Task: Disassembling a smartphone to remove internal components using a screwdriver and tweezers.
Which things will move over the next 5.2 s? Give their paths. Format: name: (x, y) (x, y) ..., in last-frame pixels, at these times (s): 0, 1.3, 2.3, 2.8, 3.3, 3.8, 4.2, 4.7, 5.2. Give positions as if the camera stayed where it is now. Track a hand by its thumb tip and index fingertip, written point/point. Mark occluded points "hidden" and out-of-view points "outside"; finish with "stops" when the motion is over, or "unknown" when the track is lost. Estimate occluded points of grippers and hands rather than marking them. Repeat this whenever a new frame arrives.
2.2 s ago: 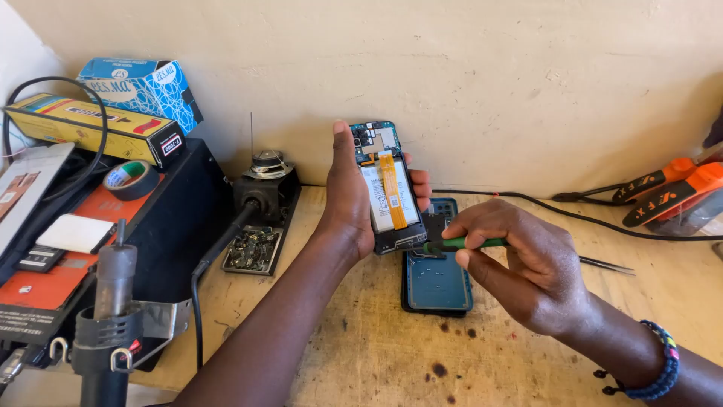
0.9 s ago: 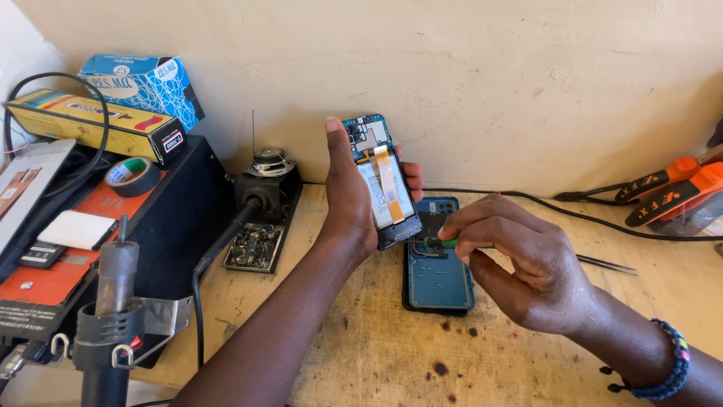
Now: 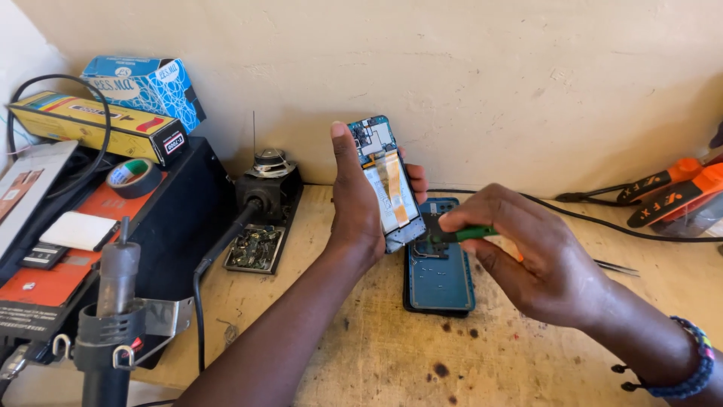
opened smartphone with exposed battery: (386, 183) (378, 178) (408, 224) (402, 207) (387, 185) (386, 184) (381, 180) stops
green-handled screwdriver: (465, 234) (465, 228) (498, 229) (506, 230) (471, 235) (468, 236) (463, 235) (464, 228) (453, 233)
black plastic phone speaker cover: (404, 235) (397, 229) (375, 277) (385, 263) (398, 238) (398, 237) (398, 232) stops
left hand: (332, 129)/(405, 154) (320, 128)/(391, 150) (412, 144)/(454, 231) (393, 127)/(442, 203) (335, 119)/(412, 156) (331, 121)/(409, 156) (325, 124)/(401, 151) (317, 127)/(395, 149) (318, 128)/(397, 149)
right hand: (471, 236)/(448, 222) (453, 247)/(448, 216) (483, 237)/(494, 228) (486, 239)/(509, 231) (468, 242)/(485, 242) (465, 243)/(477, 245) (448, 241)/(452, 221) (443, 248)/(446, 197) (467, 233)/(456, 220)

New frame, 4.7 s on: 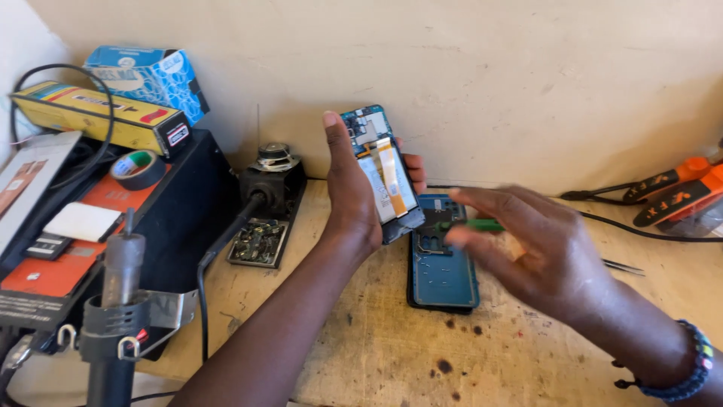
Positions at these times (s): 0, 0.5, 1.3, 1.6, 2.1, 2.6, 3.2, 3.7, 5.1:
opened smartphone with exposed battery: (384, 173) (386, 173) (387, 174) (388, 174) (397, 180) (419, 224) (417, 185) (446, 171) (423, 190)
green-handled screwdriver: (472, 225) (461, 229) (481, 219) (485, 224) (506, 230) (523, 222) (511, 235) (504, 243) (521, 241)
black plastic phone speaker cover: (403, 225) (406, 225) (406, 226) (406, 225) (394, 239) (388, 276) (420, 245) (449, 235) (451, 234)
left hand: (324, 121)/(402, 145) (325, 122)/(405, 144) (326, 124)/(404, 145) (329, 121)/(406, 144) (364, 110)/(428, 161) (433, 144)/(463, 231) (371, 115)/(455, 161) (398, 101)/(488, 149) (422, 126)/(412, 172)
right hand: (451, 244)/(455, 193) (476, 230)/(464, 216) (487, 229)/(471, 213) (481, 230)/(473, 226) (498, 237)/(488, 229) (509, 231)/(514, 221) (520, 188)/(497, 184) (484, 240)/(496, 245) (467, 235)/(458, 236)

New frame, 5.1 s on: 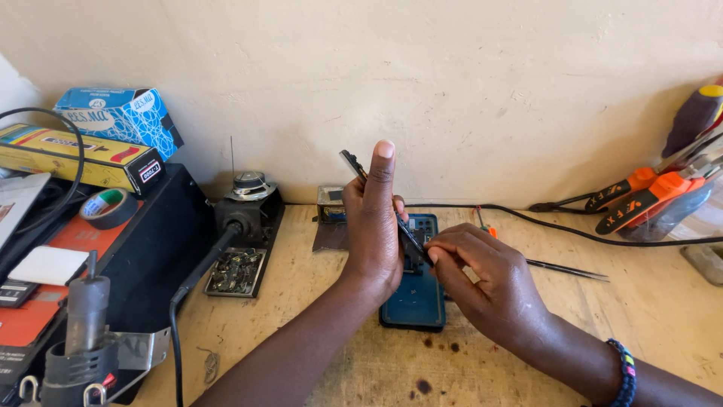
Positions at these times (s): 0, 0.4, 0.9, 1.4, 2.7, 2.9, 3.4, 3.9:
opened smartphone with exposed battery: (391, 210) (386, 211) (392, 209) (378, 207) (386, 209) (374, 206) stops
metal tweezers: (560, 268) (560, 268) (560, 268) (560, 268) (560, 268) (541, 248) (498, 202) (475, 217)
black plastic phone speaker cover: (420, 252) (418, 249) (425, 245) (416, 246) (418, 247) (414, 244) (411, 231) (417, 232)
left hand: (384, 151)/(381, 194) (389, 157)/(382, 179) (395, 162)/(389, 186) (345, 152)/(370, 189) (360, 155)/(375, 182) (341, 155)/(364, 179) (325, 157)/(354, 174) (329, 156)/(363, 173)
right hand: (436, 251)/(428, 252) (434, 249)/(421, 237) (446, 244)/(435, 245) (450, 243)/(436, 233) (434, 266)/(422, 238) (530, 252)/(526, 252) (506, 201)/(515, 207) (495, 224)/(502, 210)

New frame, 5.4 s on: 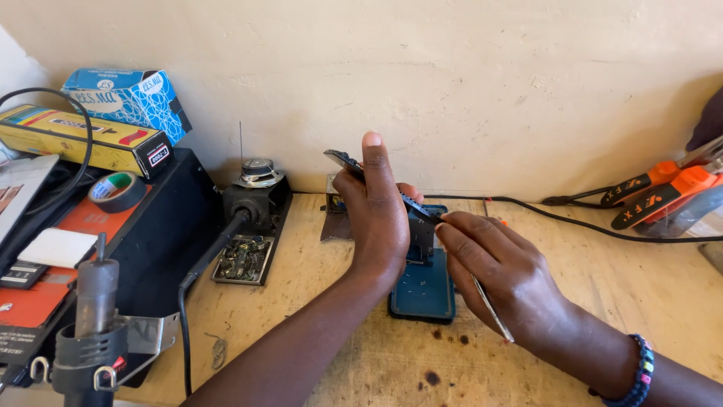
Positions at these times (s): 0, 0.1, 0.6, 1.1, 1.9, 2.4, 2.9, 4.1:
opened smartphone with exposed battery: (386, 188) (385, 187) (383, 187) (386, 187) (385, 186) (385, 185) (385, 184) (412, 175)
metal tweezers: (483, 296) (479, 304) (480, 296) (528, 239) (485, 285) (487, 279) (473, 290) (545, 197)
black plastic phone speaker cover: (428, 215) (431, 215) (429, 210) (434, 220) hidden hidden hidden (427, 235)
left hand: (370, 143)/(379, 172) (369, 140)/(376, 173) (370, 142)/(374, 170) (375, 145)/(378, 168) (383, 145)/(370, 175) (386, 147)/(369, 177) (389, 145)/(370, 174) (355, 121)/(435, 130)
right hand: (445, 251)/(438, 230) (448, 250)/(436, 229) (448, 247)/(439, 224) (455, 235)/(445, 216) (452, 239)/(444, 218) (454, 230)/(448, 211) (455, 232)/(443, 216) (482, 210)/(468, 206)

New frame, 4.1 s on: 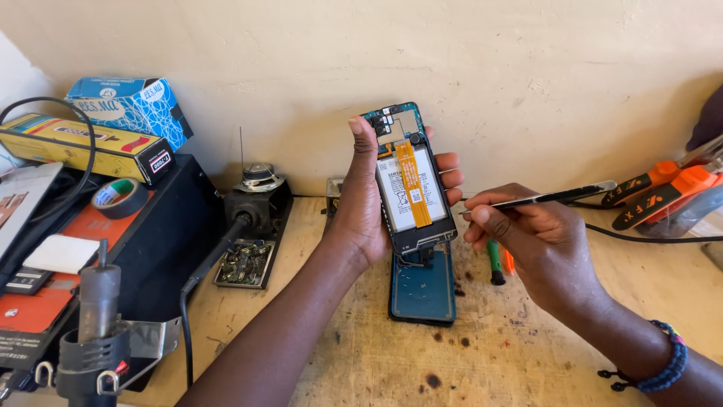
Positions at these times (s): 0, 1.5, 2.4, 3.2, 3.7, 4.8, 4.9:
opened smartphone with exposed battery: (409, 179) (403, 181) (423, 196) (400, 185) (406, 183) (396, 192) (396, 192)
metal tweezers: (540, 199) (510, 203) (487, 214) (549, 201) (563, 210) (545, 213) (545, 213)
black plastic phone speaker cover: (425, 237) (424, 246) (432, 262) (443, 229) (455, 218) (448, 217) (448, 218)
left hand: (351, 126)/(432, 133) (392, 144)/(440, 156) (423, 156)/(475, 181) (409, 144)/(414, 159) (435, 167)/(410, 151) (412, 156)/(387, 168) (413, 157)/(386, 168)
right hand: (479, 213)/(466, 209) (471, 223)/(486, 219) (472, 244)/(470, 228) (478, 215)/(474, 212) (478, 219)/(477, 213) (472, 218)/(469, 214) (470, 218)/(467, 215)

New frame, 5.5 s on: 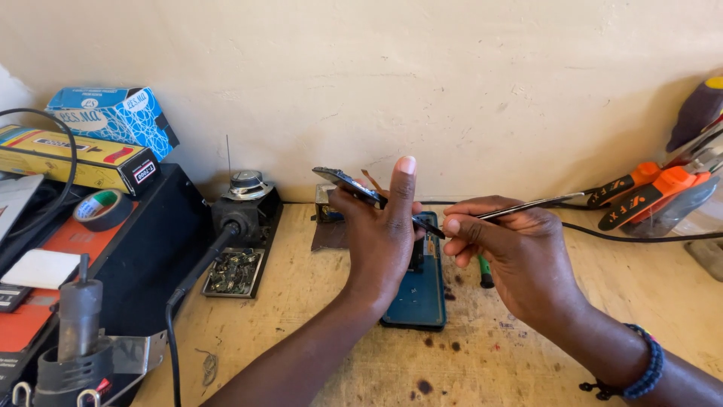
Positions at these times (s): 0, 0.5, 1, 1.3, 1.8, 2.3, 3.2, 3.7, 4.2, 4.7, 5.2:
opened smartphone with exposed battery: (380, 202) (373, 199) (376, 201) (377, 200) (380, 201) (378, 203) (370, 198) (378, 190) (374, 163) (374, 170) (380, 179)
metal tweezers: (520, 208) (500, 252) (506, 215) (518, 198) (520, 205) (521, 208) (525, 239) (515, 242) (492, 220) (528, 224) (551, 258)
black plastic phone speaker cover: (430, 227) (424, 219) (429, 220) (429, 214) (433, 216) (432, 222) (429, 203) (445, 207) (430, 230) (403, 255) (403, 255)
left hand: (408, 168)/(374, 180) (404, 167)/(368, 186) (388, 156)/(360, 182) (367, 160)/(364, 183) (375, 164)/(374, 182) (406, 174)/(370, 178) (373, 154)/(360, 179) (389, 155)/(391, 153) (349, 134)/(413, 130) (330, 141)/(411, 129) (334, 140)/(415, 143)
right hand: (450, 223)/(447, 221) (436, 233)/(438, 220) (446, 219)/(448, 213) (459, 209)/(465, 201) (459, 209)/(456, 204) (453, 215)/(450, 210) (477, 193)/(464, 184) (458, 201)/(459, 196) (442, 208)/(438, 202) (500, 212)/(487, 208) (564, 230)/(522, 229)

